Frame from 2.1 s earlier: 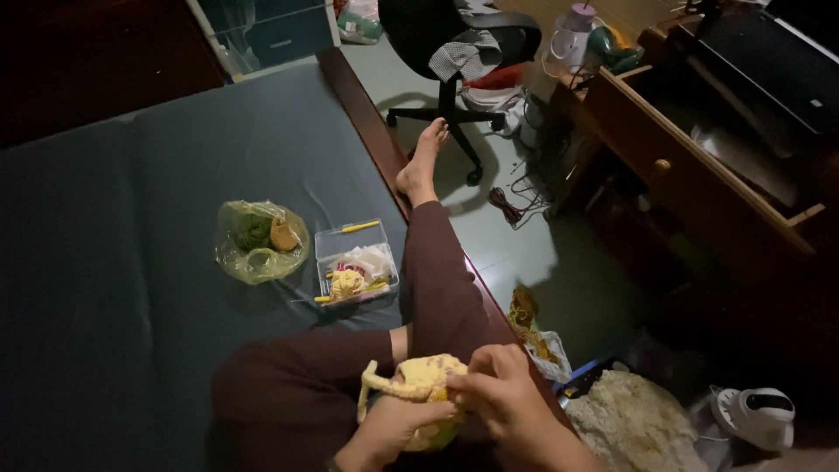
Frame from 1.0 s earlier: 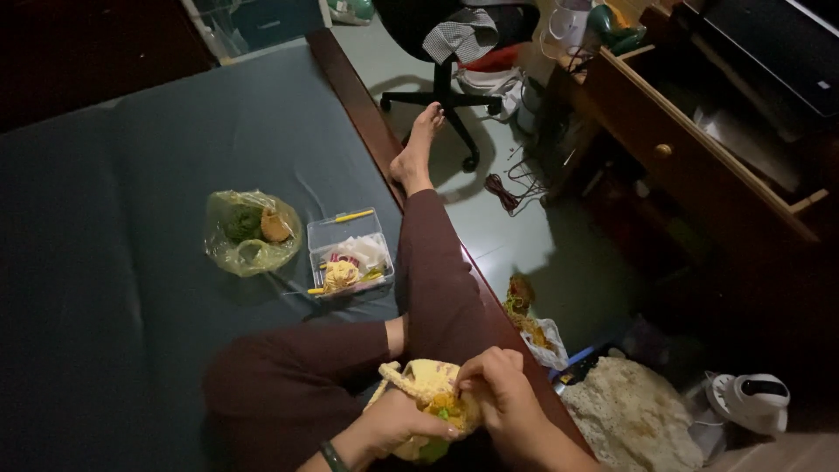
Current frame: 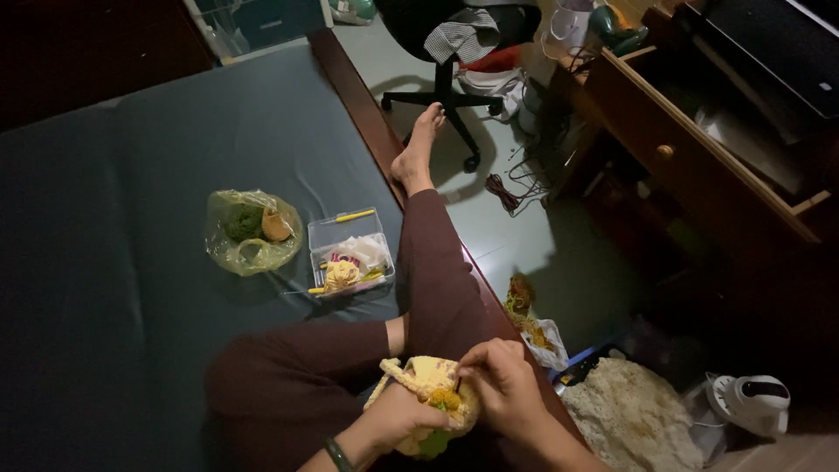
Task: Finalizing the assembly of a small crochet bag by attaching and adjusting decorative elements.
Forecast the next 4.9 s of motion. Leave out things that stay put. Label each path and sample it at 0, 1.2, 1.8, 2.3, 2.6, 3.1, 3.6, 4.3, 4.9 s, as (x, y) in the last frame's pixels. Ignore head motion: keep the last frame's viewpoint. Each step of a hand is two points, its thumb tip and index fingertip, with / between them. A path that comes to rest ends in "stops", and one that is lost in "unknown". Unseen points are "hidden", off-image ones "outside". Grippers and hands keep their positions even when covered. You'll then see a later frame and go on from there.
small yellow crochet bag with flower: (433, 396) (427, 370) (426, 381) (427, 383) (430, 385) (442, 392) (446, 395) (444, 395) (428, 387)
left hand: (443, 421)/(453, 392) (442, 386)/(441, 359) (451, 397)/(448, 370) (456, 400)/(453, 370) (449, 394)/(452, 385) (469, 409)/(468, 402) (472, 409)/(477, 397) (468, 407)/(468, 389) (450, 398)/(443, 370)
right hand: (467, 378)/(463, 374) (484, 388)/(474, 367) (494, 365)/(495, 360) (500, 360)/(496, 357) (492, 361)/(491, 356) (494, 356)/(497, 353) (502, 356)/(505, 355) (492, 362)/(494, 360) (481, 393)/(479, 375)

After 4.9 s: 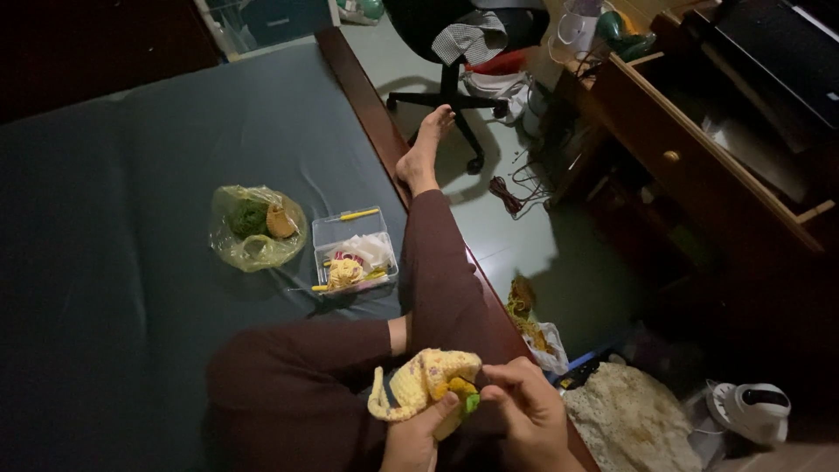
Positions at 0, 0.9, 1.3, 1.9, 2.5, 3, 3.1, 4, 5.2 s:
left hand: (452, 397)/(445, 369) (446, 405)/(437, 380) (450, 404)/(446, 382) (453, 410)/(444, 375) (445, 404)/(434, 377) (454, 428)/(451, 386) (462, 438)/(445, 391) (450, 429)/(453, 396) (443, 400)/(439, 381)
right hand: (484, 392)/(483, 374) (475, 403)/(466, 384) (483, 393)/(471, 381) (481, 383)/(481, 383) (479, 391)/(477, 388) (478, 390)/(478, 394) (478, 390)/(478, 393) (472, 404)/(474, 410) (459, 413)/(453, 389)

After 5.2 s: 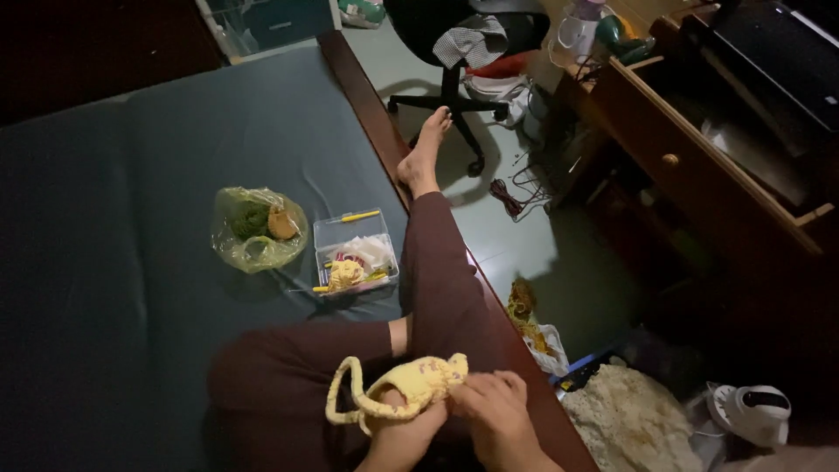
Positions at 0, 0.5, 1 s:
small yellow crochet bag with flower: (416, 384) (428, 378) (438, 384)
right hand: (460, 415)/(454, 390) (465, 408)/(457, 403) (474, 373)/(473, 373)

